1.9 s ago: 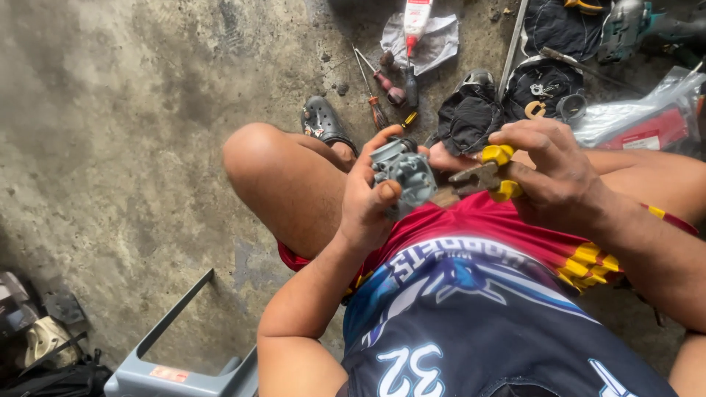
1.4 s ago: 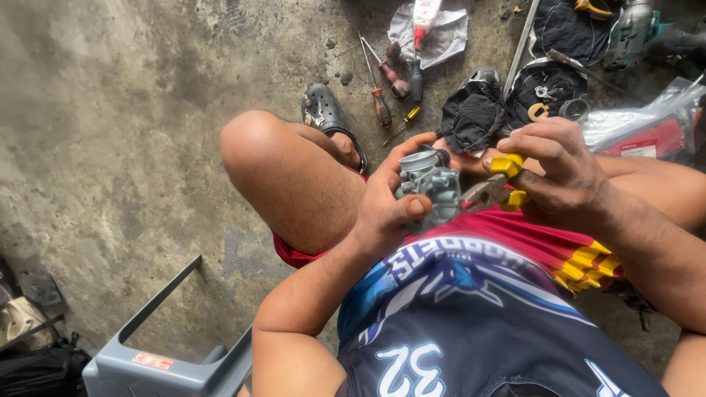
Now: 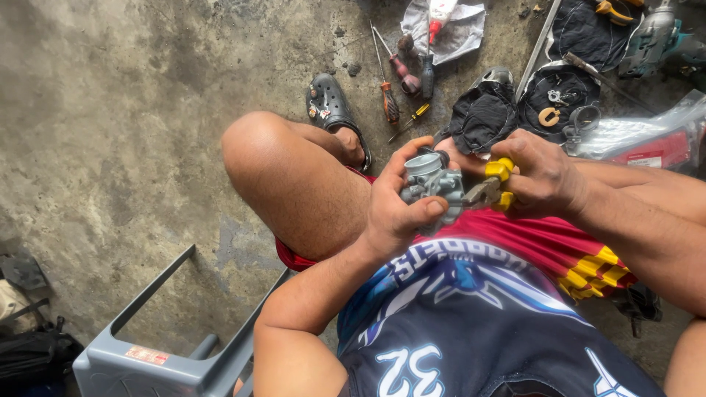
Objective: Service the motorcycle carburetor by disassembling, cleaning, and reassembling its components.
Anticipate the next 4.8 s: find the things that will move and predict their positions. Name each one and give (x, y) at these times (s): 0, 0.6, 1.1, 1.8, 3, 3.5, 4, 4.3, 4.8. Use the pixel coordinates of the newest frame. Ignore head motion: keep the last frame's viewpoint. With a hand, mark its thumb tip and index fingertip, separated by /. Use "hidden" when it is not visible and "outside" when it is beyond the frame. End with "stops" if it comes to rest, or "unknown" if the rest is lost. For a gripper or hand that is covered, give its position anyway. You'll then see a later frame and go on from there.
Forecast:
gray metal carburetor body: (434, 187) (401, 152) (379, 153) (466, 269) (464, 228) (457, 221) (394, 200) (397, 182) (398, 170)
yellow-handled pliers: (496, 186) (518, 114) (481, 110) (503, 101) (503, 227) (513, 191) (439, 129) (427, 134) (427, 134)
black rag with white edging: (483, 118) (483, 118) (465, 128) (484, 141) (484, 171) (465, 159) (418, 155) (409, 145) (405, 141)
left hand: (442, 205)/(430, 141) (416, 174)/(390, 102) (363, 160)/(371, 113) (472, 321)/(443, 211) (457, 267)/(485, 207) (436, 243)/(462, 190) (380, 226)/(413, 167) (395, 192)/(406, 154) (397, 177)/(404, 150)
right hand: (495, 178)/(507, 178) (507, 130)/(483, 100) (473, 135)/(488, 124) (484, 128)/(496, 126) (515, 257)/(482, 245) (529, 195)/(536, 198) (440, 135)/(444, 139) (501, 100)/(490, 104) (560, 106)/(565, 101)

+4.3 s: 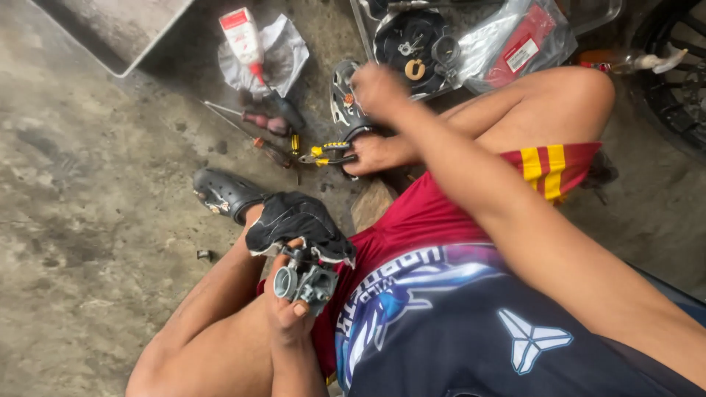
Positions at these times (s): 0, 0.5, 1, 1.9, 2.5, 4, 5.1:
gray metal carburetor body: (306, 282) (299, 270) (309, 258) (316, 259) (354, 249) (348, 241) (351, 238)
black rag with white edging: (300, 224) (303, 225) (303, 217) (290, 193) stops
small brass carburetor jet: hidden hidden hidden hidden (370, 268) (373, 249) (380, 241)
left hand: (305, 304)/(300, 241) (298, 291)/(298, 234) (313, 275)/(303, 225) (326, 267)/(301, 228) (357, 268)/(340, 210) (364, 253)/(324, 210) (369, 251)/(331, 209)
right hand: (363, 88)/(357, 95) (419, 49)/(420, 41) (423, 46)/(425, 43) unknown

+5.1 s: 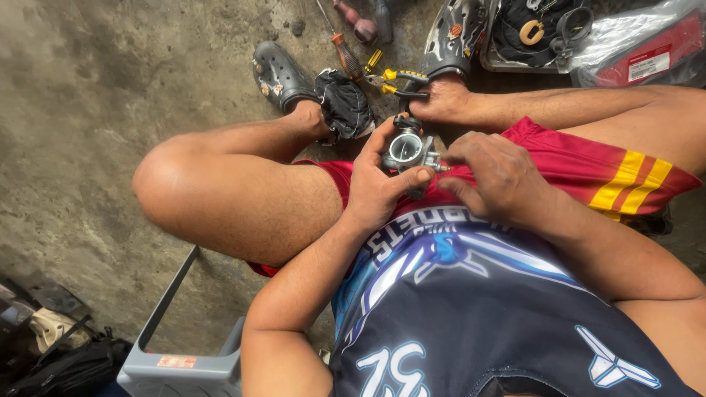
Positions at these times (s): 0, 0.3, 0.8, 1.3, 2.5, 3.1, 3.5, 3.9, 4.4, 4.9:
gray metal carburetor body: (411, 154) (411, 154) (406, 161) (398, 202) (395, 187) (407, 201) (404, 196) (401, 196) stops
yellow-handled pliers: (396, 83) (396, 83) (396, 83) (396, 83) (501, 149) (508, 163) (507, 161) (512, 163) (503, 168) (501, 158)
small brass carburetor jet: (443, 168) (439, 166) (438, 167) hidden hidden (442, 194) (439, 188) (437, 180) (425, 180) (432, 193)
left hand: (427, 172)/(402, 116) (424, 170)/(398, 117) (403, 181)/(392, 129) (386, 209)/(409, 182) (342, 238)/(384, 140) (345, 209)/(410, 159) (350, 221)/(408, 152) (430, 236)/(405, 156) (423, 232)/(396, 160) (391, 225)/(408, 161)
right hand: (435, 179)/(450, 162) (436, 172)/(448, 165) (438, 170)/(444, 167) (432, 221)/(423, 215) (511, 153)/(504, 143) (527, 150)/(518, 149) (524, 155)/(513, 145) (535, 160)/(539, 152) (532, 166)/(536, 161) (521, 145)/(484, 136)

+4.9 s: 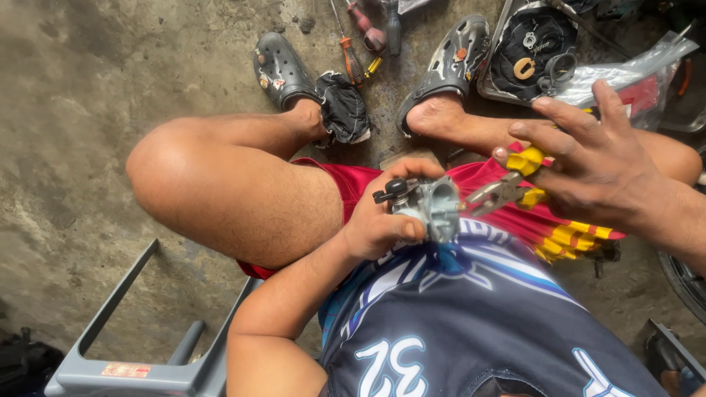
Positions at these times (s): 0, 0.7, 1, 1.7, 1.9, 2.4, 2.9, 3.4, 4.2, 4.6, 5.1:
gray metal carburetor body: (426, 208) (432, 213) (433, 210) (433, 209) (420, 199) (413, 173) (483, 210) (473, 172) (428, 194) (434, 116) (449, 19)
yellow-handled pliers: (523, 181) (519, 192) (518, 191) (512, 187) (540, 100) (404, 127) (392, 133) stops
small brass carburetor jet: (461, 206) hidden hidden hidden hidden (427, 175) hidden hidden hidden hidden hidden
left hand: (421, 234)/(435, 173) (423, 237)/(446, 180) (428, 238)/(446, 179) (436, 242)/(439, 173) (416, 239)/(422, 149) (376, 175)/(416, 129) (461, 209)/(493, 171) (415, 157)/(436, 150) (440, 202)/(428, 165) (447, 125)/(425, 95) (465, 19)/(438, 11)
right hand: (536, 171)/(505, 159) (529, 190)/(526, 181) (533, 188)/(542, 187) (524, 173)/(522, 172) (518, 115)/(515, 98) (424, 141)/(418, 126) (530, 312)/(503, 220) (463, 191)/(478, 136) (510, 234)/(509, 191) (666, 54)/(658, 57) (521, 46)/(525, 48)

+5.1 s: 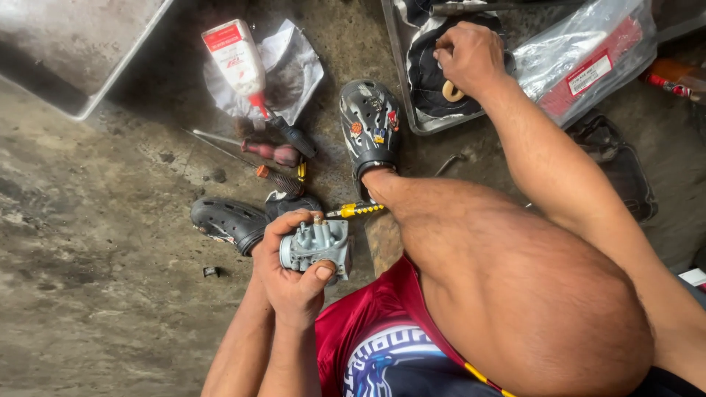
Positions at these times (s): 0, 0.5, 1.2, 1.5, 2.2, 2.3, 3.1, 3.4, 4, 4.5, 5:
gray metal carburetor body: (316, 248) (334, 252) (349, 314) (375, 374) outside outside outside outside outside outside outside
left hand: (328, 267)/(305, 218) (349, 272)/(325, 224) (366, 335)/(338, 280) outside/(361, 334) outside outside/(419, 393) outside/(415, 384) outside/(413, 382) outside/(409, 380) outside/(410, 381) outside/(421, 377)
right hand: (435, 52)/(441, 50) (434, 45)/(436, 45) (460, 36)/(462, 39) (588, 126)/(586, 119) outside outside outside outside outside outside outside/(474, 371)

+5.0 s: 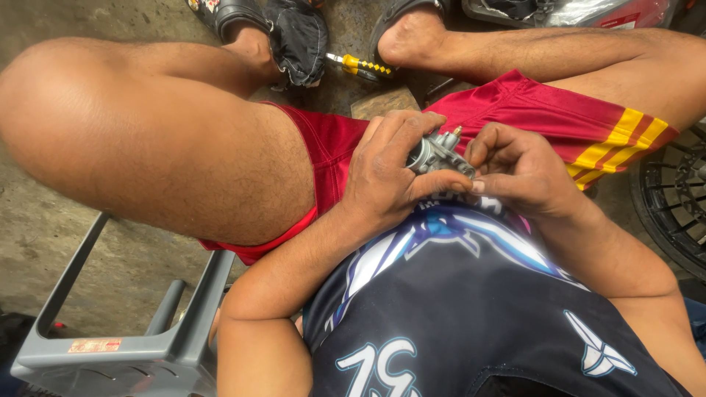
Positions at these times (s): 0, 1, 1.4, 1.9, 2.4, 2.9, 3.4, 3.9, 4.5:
gray metal carburetor body: (440, 156) (435, 155) (432, 155) (430, 155) (429, 152) (428, 155) (426, 153) (426, 120) outside
left hand: (464, 184)/(441, 121) (456, 170)/(434, 114) (453, 168)/(430, 119) (450, 170)/(426, 119) (451, 171)/(424, 118) (448, 168)/(425, 117) (443, 170)/(422, 117) (426, 149)/(407, 83) outside
right hand: (471, 186)/(478, 163) (471, 190)/(475, 169) (462, 184)/(473, 169) (467, 186)/(470, 169) (460, 183)/(469, 171) (453, 183)/(461, 171) (461, 186)/(457, 167) outside outside

